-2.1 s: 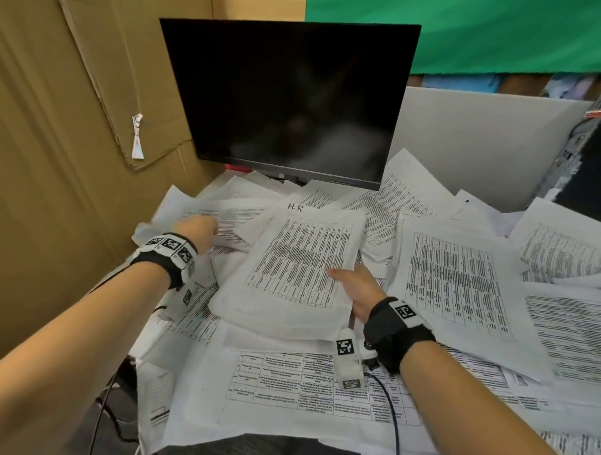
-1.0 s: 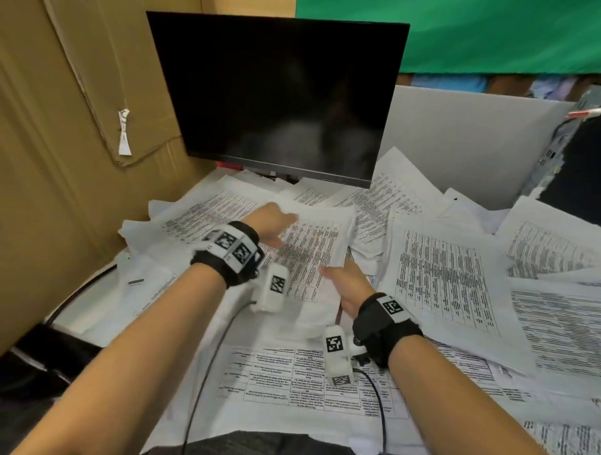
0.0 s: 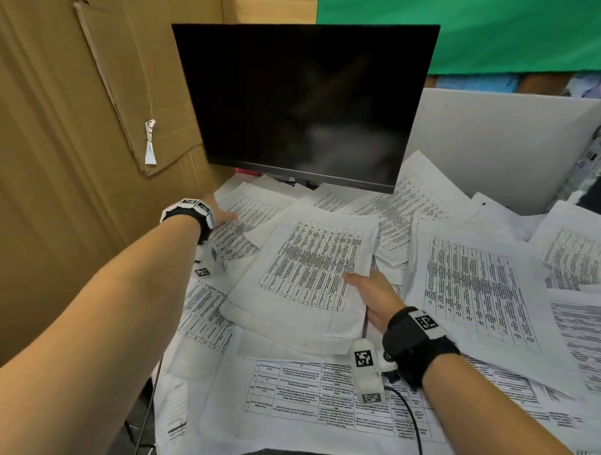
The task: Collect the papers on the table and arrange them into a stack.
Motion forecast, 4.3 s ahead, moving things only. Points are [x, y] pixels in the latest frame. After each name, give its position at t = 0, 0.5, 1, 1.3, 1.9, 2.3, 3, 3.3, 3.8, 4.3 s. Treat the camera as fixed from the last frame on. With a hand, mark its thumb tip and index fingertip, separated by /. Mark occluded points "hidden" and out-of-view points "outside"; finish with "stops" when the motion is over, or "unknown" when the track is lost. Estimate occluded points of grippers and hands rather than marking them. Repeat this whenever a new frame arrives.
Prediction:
thick stack of printed papers: [308, 272] [307, 275] [308, 273] [308, 268] [352, 222] [450, 156] [533, 214] [516, 231] [487, 284] outside
few printed table sheets: [242, 218] [248, 220] [240, 213] [272, 117] hidden hidden hidden hidden hidden hidden
left hand: [242, 216]/[210, 204] [247, 214]/[213, 226] [223, 204]/[216, 194] [233, 102]/[214, 105] [302, 216]/[306, 200] [393, 160]/[361, 111] [514, 183]/[495, 174] [484, 261]/[438, 233] [433, 270]/[430, 262] [539, 136]/[489, 117]
right hand: [344, 275]/[342, 265] [344, 275]/[343, 266] [344, 277]/[344, 267] [344, 278]/[344, 270] [426, 239]/[413, 224] [486, 195]/[485, 177] [568, 221]/[570, 203] [548, 268]/[563, 251] [529, 297]/[536, 290] outside

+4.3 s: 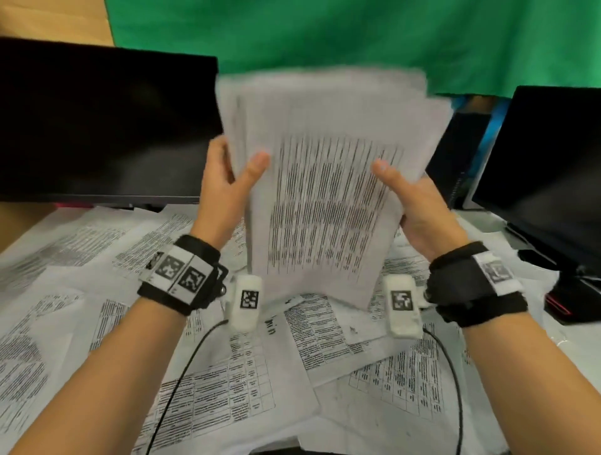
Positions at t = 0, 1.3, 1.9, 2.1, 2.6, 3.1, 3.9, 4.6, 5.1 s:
thick stack of printed papers: [324, 192] [300, 204] [306, 199] [314, 221] [286, 235] [248, 260] [238, 282] [143, 312] [143, 312]
loose bunch of printed sheets: hidden hidden hidden hidden [153, 258] [153, 258] [117, 293] [63, 161] [132, 153]
left hand: [265, 148]/[245, 134] [273, 222]/[264, 215] [269, 233]/[262, 219] [272, 234]/[265, 222] [275, 231]/[271, 222] [137, 250]/[111, 247] [76, 287]/[64, 278] [9, 91]/outside [26, 65]/[16, 61]
right hand: [373, 164]/[374, 149] [331, 227]/[337, 227] [357, 159]/[348, 94] [363, 167]/[400, 133] [321, 222]/[329, 208] [298, 272]/[303, 268] [292, 283]/[304, 277] [202, 258]/[228, 238] [201, 191]/[197, 193]

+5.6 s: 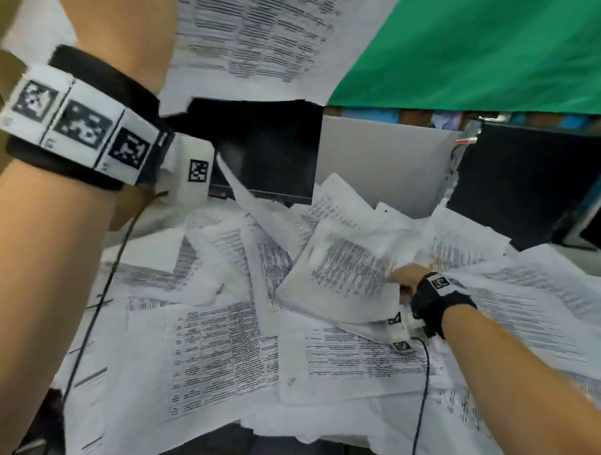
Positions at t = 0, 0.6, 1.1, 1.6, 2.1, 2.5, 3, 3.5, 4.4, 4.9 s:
thick stack of printed papers: [346, 270] [349, 289] [370, 245] [338, 313] [346, 273] [373, 209] [352, 224] [324, 219] [327, 215] [332, 250]
loose bunch of printed sheets: [258, 38] [323, 166] [261, 174] [354, 223] hidden hidden hidden hidden hidden hidden
left hand: outside [247, 177]/[238, 173] [246, 135]/[234, 121] [329, 181]/[318, 179] [324, 259]/[310, 256] [328, 203]/[323, 187] [330, 193]/[318, 177] [275, 175]/[272, 168] [303, 177]/[291, 166] [213, 229]/[205, 224]
right hand: [388, 279]/[387, 277] [378, 219]/[363, 219] [402, 240]/[407, 248] [401, 261]/[399, 263] [368, 266]/[390, 273] [395, 231]/[389, 231] [378, 195]/[386, 189] [378, 191]/[375, 183] [351, 208]/[358, 201] [357, 258]/[362, 252]

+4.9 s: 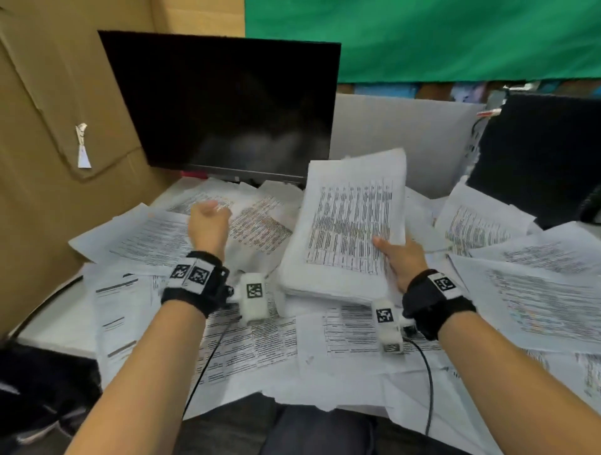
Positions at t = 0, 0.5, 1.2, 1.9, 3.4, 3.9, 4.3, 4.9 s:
thick stack of printed papers: [347, 230] [349, 255] [348, 258] hidden hidden hidden hidden hidden
bunch of sheets marked Admin: [146, 241] [159, 244] [221, 83] [362, 194] [421, 232] [404, 225] [391, 220] [376, 214]
left hand: [229, 210]/[221, 206] [161, 253]/[113, 274] [200, 100]/[174, 91] [290, 116]/[301, 116] [426, 182]/[419, 188] unknown
right hand: [373, 238]/[378, 231] [371, 258]/[389, 266] [372, 253]/[395, 259] [425, 204]/[431, 203] [517, 161]/[504, 154] unknown

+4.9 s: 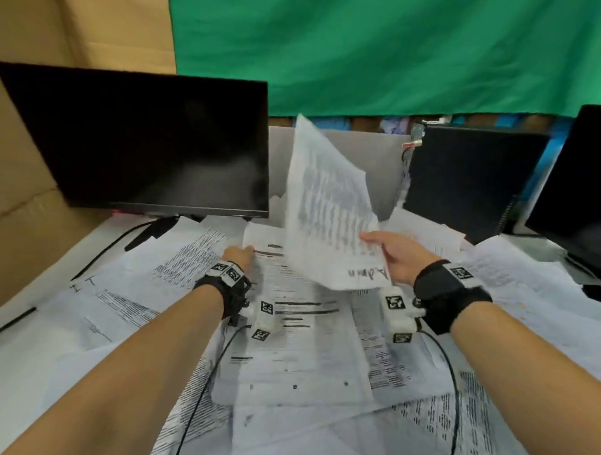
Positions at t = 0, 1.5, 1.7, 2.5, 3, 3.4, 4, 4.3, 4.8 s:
thick stack of printed papers: hidden [305, 331] [305, 331] [305, 331] [305, 331] [305, 331] [299, 299] [297, 288] [326, 212]
bunch of sheets marked Admin: [319, 244] [317, 169] [317, 215] [304, 256] [339, 187] [328, 196] [294, 282] hidden hidden
left hand: [252, 248]/[246, 260] [267, 165]/[263, 151] [295, 235]/[287, 229] [275, 246]/[272, 250] [281, 200]/[266, 173] [289, 160]/[297, 142] [257, 289]/[241, 276] [252, 286]/[251, 281] [282, 202]/[266, 187]
right hand: [358, 239]/[350, 239] [329, 187]/[339, 176] [332, 247]/[333, 243] [326, 266]/[332, 263] [362, 216]/[370, 196] [350, 177]/[355, 170] [314, 302]/[342, 281] [323, 291]/[335, 280] [343, 209]/[361, 193]

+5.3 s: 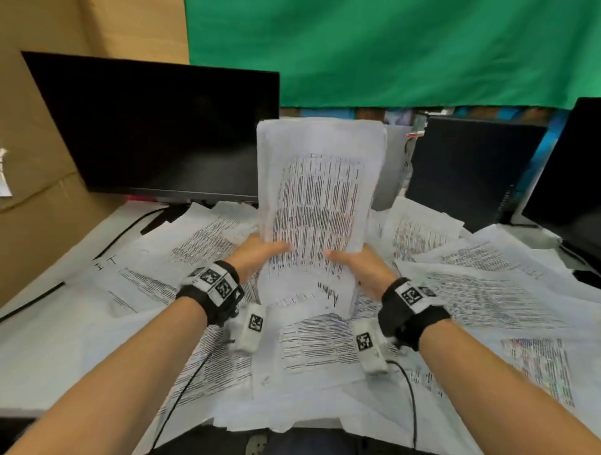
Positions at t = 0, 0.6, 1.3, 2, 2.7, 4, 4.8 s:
thick stack of printed papers: [316, 216] [307, 266] [303, 266] [304, 254] [304, 254] [304, 254] hidden
bunch of sheets marked IT: [141, 284] [145, 283] [158, 219] [192, 112] [325, 217] [448, 214] [318, 258]
left hand: [297, 240]/[278, 231] [108, 265]/[63, 288] [163, 252]/[159, 251] [157, 128]/[148, 110] [256, 207]/[258, 203] [412, 223]/[409, 213] [272, 250]/[264, 246]
right hand: [319, 248]/[328, 240] [328, 267]/[348, 273] [325, 269]/[344, 277] [319, 220]/[333, 234] [390, 198]/[381, 200] [459, 220]/[463, 205] [345, 266]/[352, 262]

